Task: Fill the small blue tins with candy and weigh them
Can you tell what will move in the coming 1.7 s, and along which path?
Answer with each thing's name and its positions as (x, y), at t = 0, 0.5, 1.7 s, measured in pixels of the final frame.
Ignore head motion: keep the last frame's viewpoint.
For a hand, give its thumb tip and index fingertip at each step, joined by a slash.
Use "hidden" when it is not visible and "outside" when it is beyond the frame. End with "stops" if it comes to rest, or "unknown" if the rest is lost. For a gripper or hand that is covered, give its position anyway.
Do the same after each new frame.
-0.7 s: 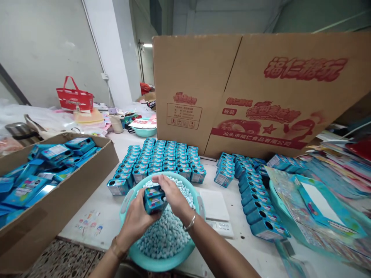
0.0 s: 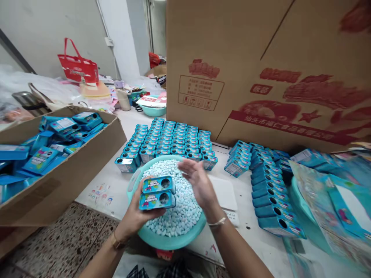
left hand: (164, 210)/(153, 178) (163, 214)/(161, 176) (164, 204)/(160, 175)
right hand: (200, 162)/(183, 163) (172, 220)/(173, 204) (189, 161)/(190, 162)

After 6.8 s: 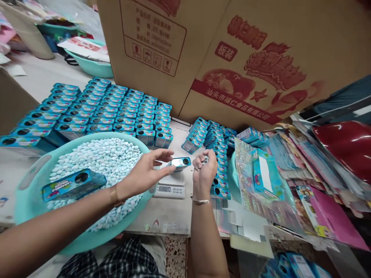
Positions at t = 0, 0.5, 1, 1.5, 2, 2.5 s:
handful of pale blue candies: (204, 160) (200, 154) (200, 153) (209, 155) (213, 162) hidden
left hand: (177, 167)/(176, 154) (172, 162)/(169, 153) (171, 162)/(170, 152) (171, 161)/(170, 151) (178, 162)/(180, 147) (181, 167)/(184, 152)
right hand: (211, 150)/(206, 156) (207, 144)/(202, 148) (206, 144)/(202, 149) (212, 147)/(211, 152) (215, 152)/(212, 158) (189, 164)/(192, 167)

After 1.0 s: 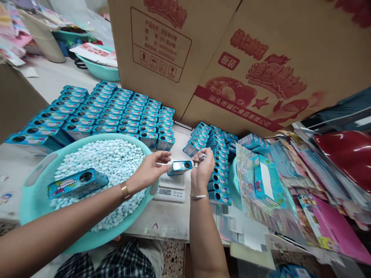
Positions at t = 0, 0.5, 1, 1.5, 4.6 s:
handful of pale blue candies: (202, 157) (210, 159) (214, 166) hidden hidden
left hand: (173, 165)/(172, 155) (173, 163)/(172, 153) (179, 165)/(182, 150) (182, 170)/(185, 155) (203, 131)/(200, 130)
right hand: (208, 148)/(203, 153) (213, 152)/(212, 156) (216, 156)/(213, 162) (190, 167)/(193, 170) unknown

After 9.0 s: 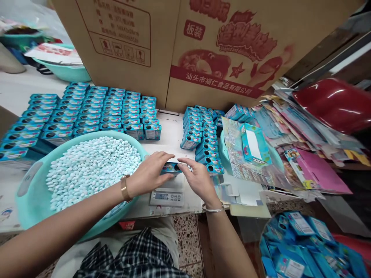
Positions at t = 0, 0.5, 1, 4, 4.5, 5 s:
handful of pale blue candies: (206, 179) (226, 186) (231, 207) hidden hidden hidden
left hand: (173, 175)/(176, 157) (166, 164)/(167, 145) (179, 178)/(183, 159) outside outside outside
right hand: (180, 164)/(176, 160) (227, 170)/(223, 169) (235, 192)/(230, 191) unknown

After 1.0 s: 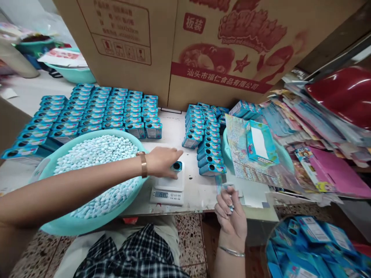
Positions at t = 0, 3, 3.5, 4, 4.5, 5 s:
pair of small blue candy tins: hidden hidden outside outside (54, 175) (76, 175)
left hand: (178, 176)/(182, 158) outside outside outside (43, 192)/(61, 146) (77, 185)/(76, 163)

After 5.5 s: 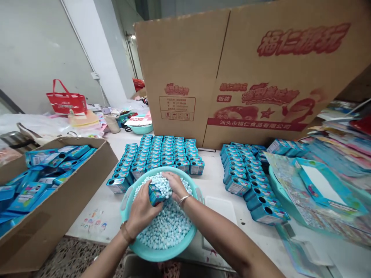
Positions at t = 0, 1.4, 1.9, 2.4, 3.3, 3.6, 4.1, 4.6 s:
pair of small blue candy tins: (158, 193) (149, 203) (149, 215) (155, 197) (148, 190) (149, 191) (150, 194) (147, 206)
left hand: (160, 201)/(152, 177) (159, 216)/(141, 188) (156, 218)/(137, 197) (157, 206)/(148, 182) (152, 200)/(144, 180) (154, 201)/(146, 182) (154, 205)/(148, 185) (151, 217)/(144, 193)
right hand: (162, 172)/(161, 175) (157, 184)/(160, 181) (155, 199)/(156, 197) unknown

